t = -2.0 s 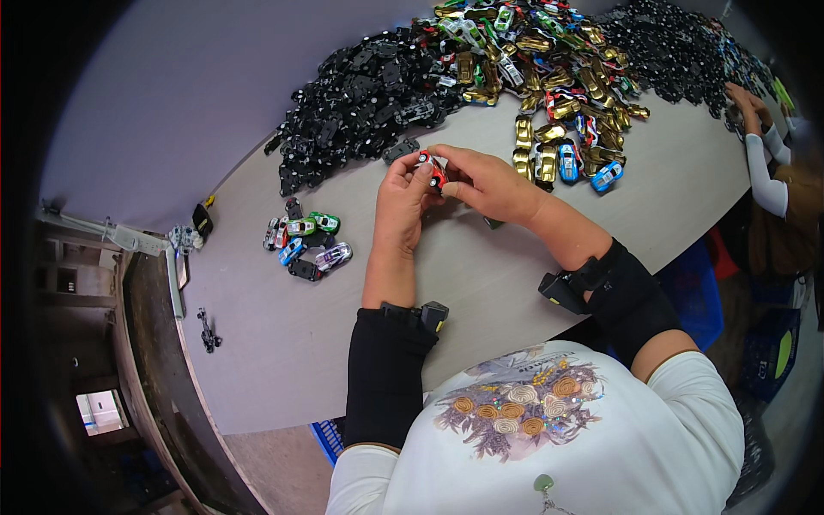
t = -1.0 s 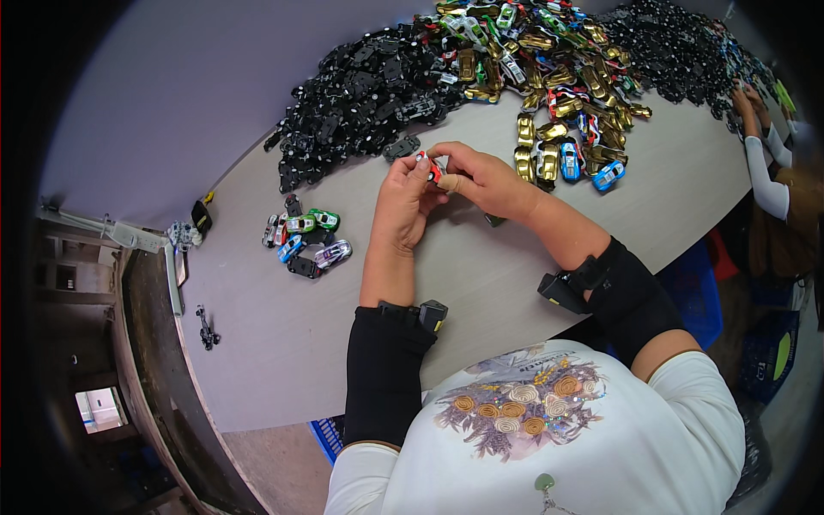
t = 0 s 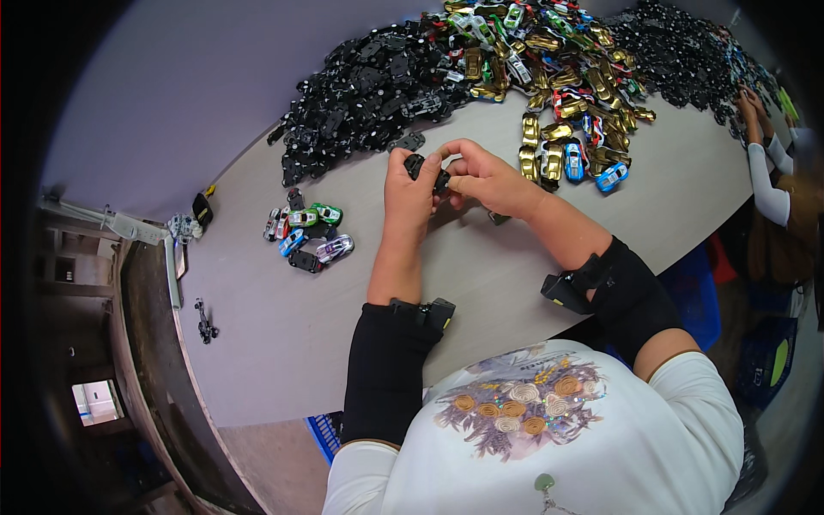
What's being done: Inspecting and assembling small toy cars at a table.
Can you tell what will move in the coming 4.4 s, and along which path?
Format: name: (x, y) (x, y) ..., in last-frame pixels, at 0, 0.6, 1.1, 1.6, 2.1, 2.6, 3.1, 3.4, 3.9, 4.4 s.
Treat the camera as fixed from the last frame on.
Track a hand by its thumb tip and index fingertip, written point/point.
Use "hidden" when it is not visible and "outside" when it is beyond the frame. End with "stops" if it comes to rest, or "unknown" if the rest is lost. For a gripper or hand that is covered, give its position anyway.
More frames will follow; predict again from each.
red and white toy car: (427, 173) (424, 167) (452, 184) (457, 185) (357, 216) (272, 249) stops
black toy car chassis: (407, 142) (407, 142) (407, 142) (407, 142) (407, 142) (407, 144) (403, 161) (404, 165) (425, 193) (425, 193)
blue toy car shell: hidden hidden hidden hidden hidden hidden (474, 114) (427, 158) (422, 162) (411, 155)
left hand: (436, 153)/(420, 165) (425, 154)/(426, 150) (462, 179)/(466, 172) (462, 182)/(464, 183) (300, 216)/(292, 201) (415, 178)/(416, 154) (406, 175)/(397, 147) (412, 174)/(408, 151) (405, 159)/(410, 151) (407, 156)/(403, 153)
right hand: (448, 184)/(435, 164) (451, 171)/(448, 159) (462, 163)/(460, 163) (461, 169)/(458, 160) (501, 202)/(495, 186) (475, 194)/(469, 181) (495, 117)/(494, 113) (446, 165)/(444, 165) (441, 170)/(437, 170) (424, 173)/(418, 138)

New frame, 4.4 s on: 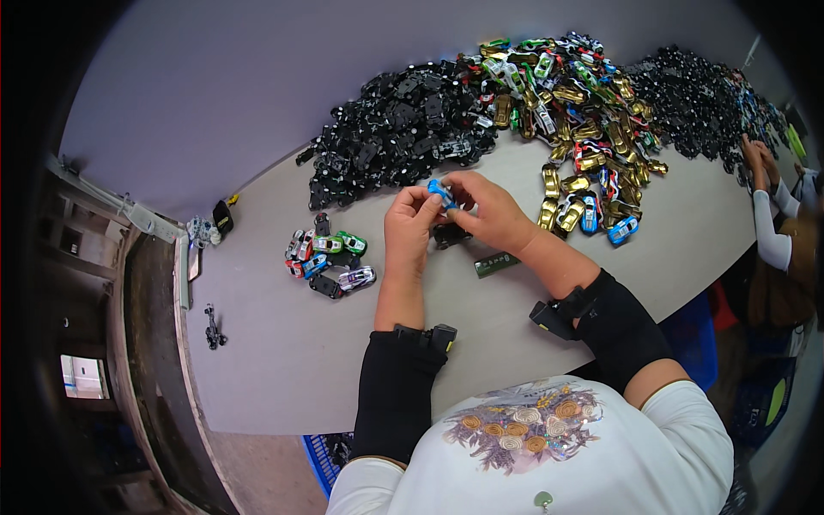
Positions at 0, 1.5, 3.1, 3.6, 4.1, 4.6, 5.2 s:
black toy car chassis: (449, 234) (448, 196) (442, 204) (432, 211) (433, 209) (434, 202) (456, 214)
blue toy car shell: (440, 194) (454, 187) (437, 200) (430, 208) (432, 209) (434, 202) (454, 206)
left hand: (436, 195)/(432, 191) (444, 199)/(447, 180) (431, 193)/(434, 187) (435, 195)/(426, 198) (441, 193)/(427, 199) (450, 194)/(431, 195) (459, 209)/(464, 203)
right hand: (451, 213)/(449, 179) (454, 203)/(458, 176) (450, 220)/(438, 189) (448, 230)/(439, 201) (453, 223)/(440, 198) (453, 218)/(445, 197) (463, 193)/(462, 195)

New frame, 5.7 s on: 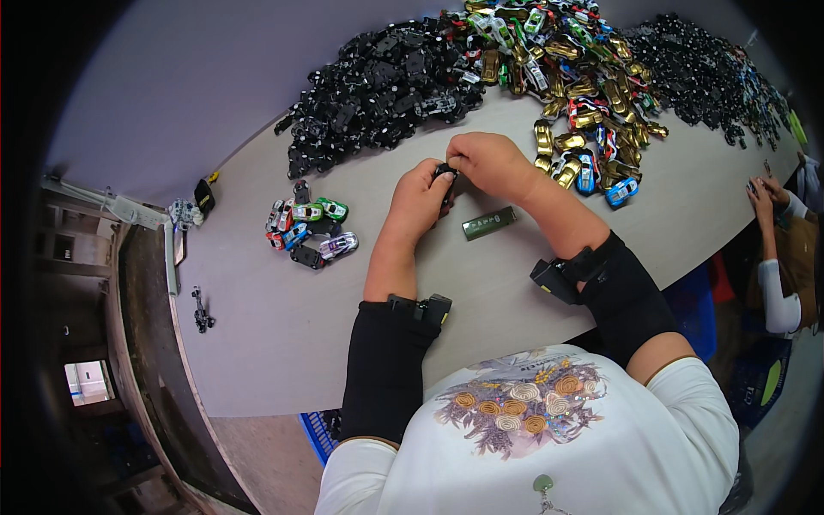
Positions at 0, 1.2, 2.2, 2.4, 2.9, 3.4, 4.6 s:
blue toy car shell: (444, 176) hidden (275, 268) stops
black toy car chassis: hidden hidden hidden hidden (427, 108) (416, 146) (432, 151)
left hand: (451, 175)/(453, 179) (308, 206)/(299, 182) (440, 168)/(440, 144) (428, 164)/(430, 153) (422, 123)/(422, 101) (423, 154)/(412, 133) (424, 147)/(427, 128)
right hand: (456, 160)/(456, 160) (552, 149)/(552, 133) (462, 151)/(454, 151) (452, 158)/(451, 159) (462, 161)/(457, 133) (468, 168)/(464, 147) (450, 161)/(447, 135)

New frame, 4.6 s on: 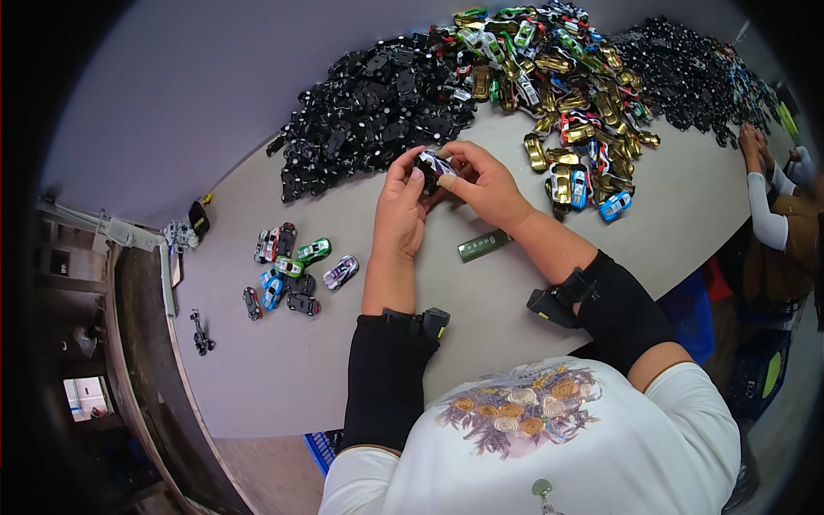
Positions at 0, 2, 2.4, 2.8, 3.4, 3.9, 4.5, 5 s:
white and purple toy car shell: (438, 165) (436, 176) (433, 177) (435, 181) (431, 178) (435, 176) (438, 177) (432, 181)
left hand: (420, 170)/(422, 150) (428, 171)/(433, 164) (424, 172)/(435, 168) (425, 171)/(436, 172) stops

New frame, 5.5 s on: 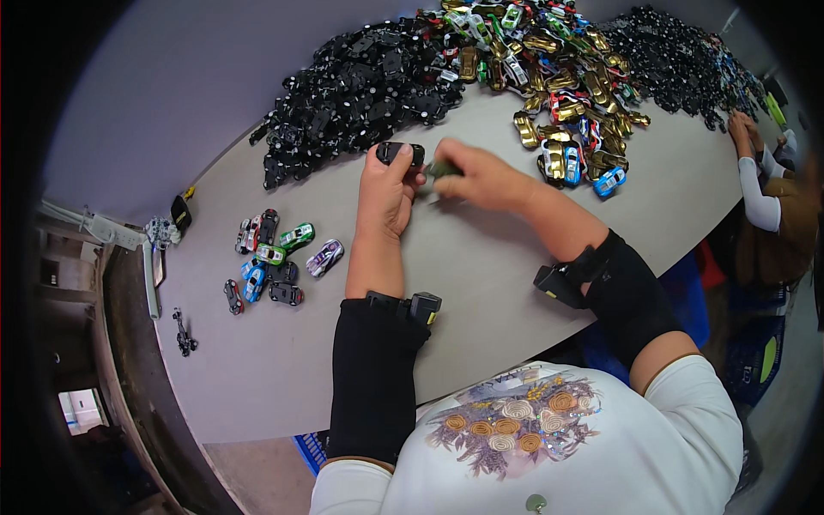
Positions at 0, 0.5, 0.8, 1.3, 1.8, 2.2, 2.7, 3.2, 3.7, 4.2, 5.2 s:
white and purple toy car shell: (400, 154) (405, 155) (404, 155) (402, 157) (434, 165) (437, 168) (421, 188) hidden hidden hidden (271, 293)
black toy car chassis: (400, 153) (406, 152) (405, 152) (401, 154) (431, 164) (435, 167) (419, 187) hidden hidden hidden hidden
green lighter: (442, 170) (446, 159) (444, 159) (446, 157) (449, 140) (454, 146) (449, 147) (462, 215) stops
silver-white toy car shell: hidden hidden hidden hidden hidden hidden hidden hidden hidden (469, 80) (412, 145)
black toy car chassis: hidden hidden hidden hidden hidden hidden hidden hidden hidden (298, 159) (379, 160)
left hand: (405, 144)/(398, 144) (414, 145)/(406, 143) (412, 143)/(405, 143) (411, 145)/(398, 145) (442, 161)/(442, 156) (449, 162)/(448, 160) (418, 162)/(423, 164) (263, 242)/(254, 214) (292, 176)/(271, 148) (292, 150)/(296, 141) (377, 158)/(375, 145)
right hand: (434, 184)/(433, 170) (439, 158)/(433, 158) (435, 162)/(430, 160) (435, 154)/(431, 156) (445, 139)/(437, 144) (442, 151)/(437, 151) (444, 152)/(439, 148) (482, 104)/(486, 103) (516, 88)/(517, 57) (472, 97)/(470, 69) (422, 171)/(414, 138)

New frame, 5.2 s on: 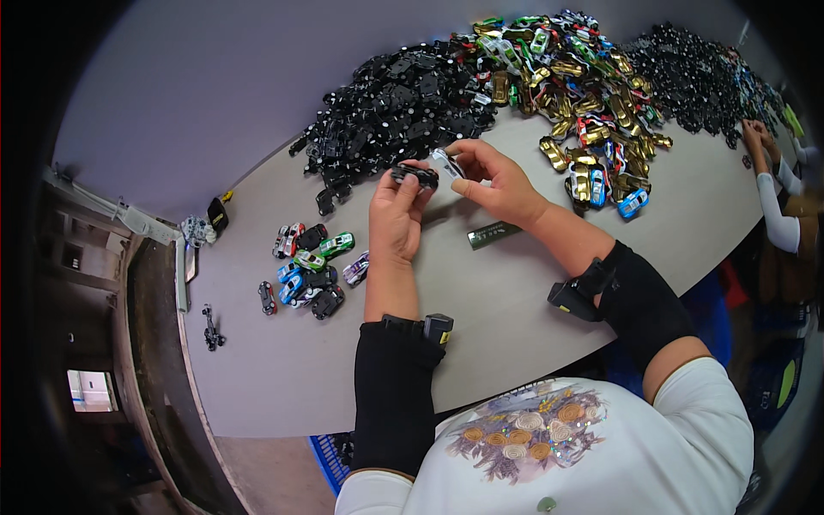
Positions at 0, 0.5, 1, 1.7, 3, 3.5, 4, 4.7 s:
green lighter: (493, 234) (493, 234) (493, 234) (493, 234) (467, 188) (461, 188) (456, 186) (465, 173)
silver-white toy car shell: (447, 164) (440, 173) (435, 176) (432, 182) (431, 179) (430, 178) (431, 179) (458, 195)
black toy car chassis: (415, 176) (436, 180) (432, 181) (434, 187) (430, 176) (430, 175) (430, 176) (458, 194)
left hand: (413, 174)/(411, 162) (440, 179)/(433, 155) (434, 176)/(440, 166) (433, 174)/(439, 176) (439, 170)/(434, 168) (440, 171)/(430, 168) (438, 172)/(427, 172) (469, 193)/(470, 188)
right hand: (456, 189)/(448, 157) (453, 189)/(441, 159) (449, 194)/(435, 168) (452, 200)/(435, 178) (460, 184)/(453, 185) (453, 183)/(451, 190) (451, 186)/(456, 186) (467, 169)/(463, 175)

